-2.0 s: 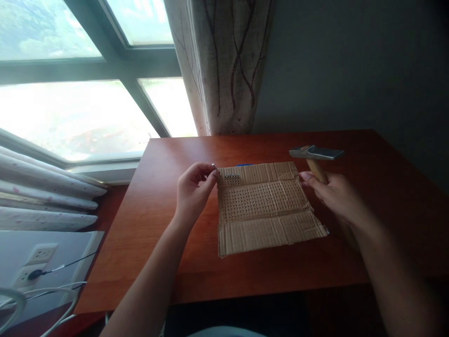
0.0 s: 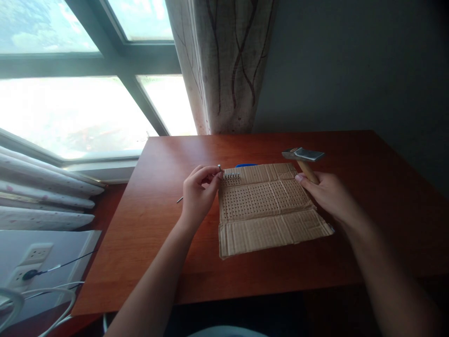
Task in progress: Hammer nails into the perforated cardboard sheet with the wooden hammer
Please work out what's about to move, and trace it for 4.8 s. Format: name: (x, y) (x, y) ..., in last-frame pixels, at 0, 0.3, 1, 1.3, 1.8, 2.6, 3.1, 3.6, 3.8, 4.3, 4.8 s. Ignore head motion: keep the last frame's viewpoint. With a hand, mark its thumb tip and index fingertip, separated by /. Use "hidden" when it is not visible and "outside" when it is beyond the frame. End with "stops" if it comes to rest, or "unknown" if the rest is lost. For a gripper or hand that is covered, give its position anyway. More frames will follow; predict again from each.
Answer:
right hand: (296, 179)/(302, 189) (296, 178)/(301, 189) (296, 178)/(298, 186) (295, 179)/(297, 185) (296, 178)/(296, 184) (296, 178)/(295, 183) (295, 178)/(295, 184) (296, 178)/(296, 186) (296, 177)/(295, 184) stops

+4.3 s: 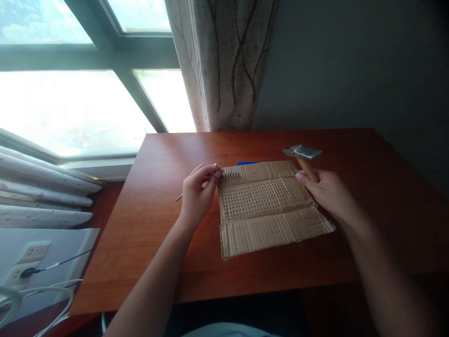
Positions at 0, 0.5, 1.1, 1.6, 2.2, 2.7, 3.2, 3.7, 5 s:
wooden-handled hammer: (310, 170) (310, 170) (310, 170) (308, 172) (327, 169) (323, 168) (269, 161) (263, 159) (263, 165)
perforated cardboard sheet: (268, 205) (268, 205) (268, 205) (267, 205) (280, 203) (276, 204) stops
small metal nail: (217, 168) (218, 168) (220, 170) (221, 169) (232, 162) (229, 168) (231, 169) stops
left hand: (222, 174)/(223, 176) (221, 175)/(222, 176) (222, 176)/(224, 177) (222, 176)/(223, 175) (232, 170)/(235, 167) (229, 173)/(231, 173) (229, 173)/(233, 174) (229, 172)/(233, 174) (234, 177)/(233, 171)
right hand: (296, 176)/(295, 181) (296, 175)/(295, 180) (296, 176)/(295, 181) (296, 177)/(296, 184) (310, 174)/(309, 181) (309, 172)/(312, 182) (268, 169)/(288, 185) (258, 169)/(281, 182) (260, 172)/(277, 186)

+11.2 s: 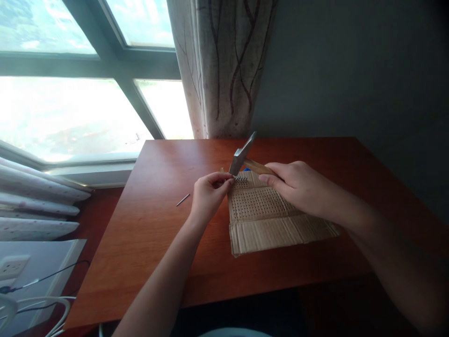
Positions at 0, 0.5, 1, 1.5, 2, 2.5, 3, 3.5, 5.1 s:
wooden-handled hammer: (261, 169) (261, 169) (259, 164) (259, 167) (259, 167) (261, 162) (261, 165) (255, 173) (331, 185)
left hand: (234, 181)/(234, 180) (236, 182)/(234, 179) (238, 186)/(235, 179) (236, 184)/(224, 163) (233, 180)/(227, 192) (233, 181)/(226, 193) (232, 181)/(226, 193) (233, 179)/(226, 193) (241, 176)/(236, 187)
right hand: (258, 176)/(272, 188) (259, 175)/(269, 187) (258, 172)/(273, 184) (258, 175)/(270, 187) (259, 174)/(268, 186) (261, 171)/(276, 183) (259, 174)/(273, 186) (253, 180)/(264, 189) (316, 184)/(316, 189)

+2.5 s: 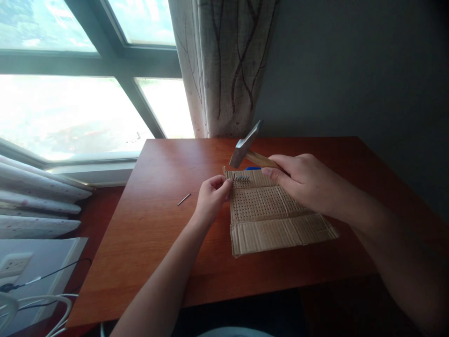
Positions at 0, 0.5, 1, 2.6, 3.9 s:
wooden-handled hammer: (263, 162) (263, 165) (257, 172) (334, 185) (323, 187)
left hand: (234, 180)/(228, 193) (234, 180)/(227, 193) (234, 179)/(227, 193) (243, 175)/(238, 186) (242, 177)/(237, 189)
right hand: (263, 171)/(278, 183) (261, 174)/(275, 186) (255, 180)/(266, 189) (319, 184)/(319, 189) (307, 186)/(308, 189)

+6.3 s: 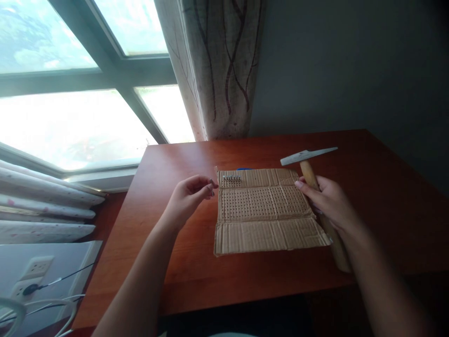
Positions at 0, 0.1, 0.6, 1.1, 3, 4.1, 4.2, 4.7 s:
wooden-handled hammer: (313, 184) (311, 184) (331, 180) (319, 182) (318, 182) (322, 167) (322, 165) (251, 154)
perforated cardboard sheet: (265, 208) (262, 209) (277, 203) (271, 205) stops
small metal nail: (213, 187) (214, 186) (225, 175) (222, 179) (224, 168) stops
left hand: (217, 189)/(215, 188) (220, 188)/(218, 186) (229, 178)/(227, 178) (225, 180)/(225, 180) (227, 170)/(226, 168) (228, 174)/(228, 171) stops
right hand: (295, 182)/(299, 185) (293, 183)/(299, 185) (311, 181)/(314, 180) (302, 182)/(306, 185) (301, 182)/(306, 186) unknown

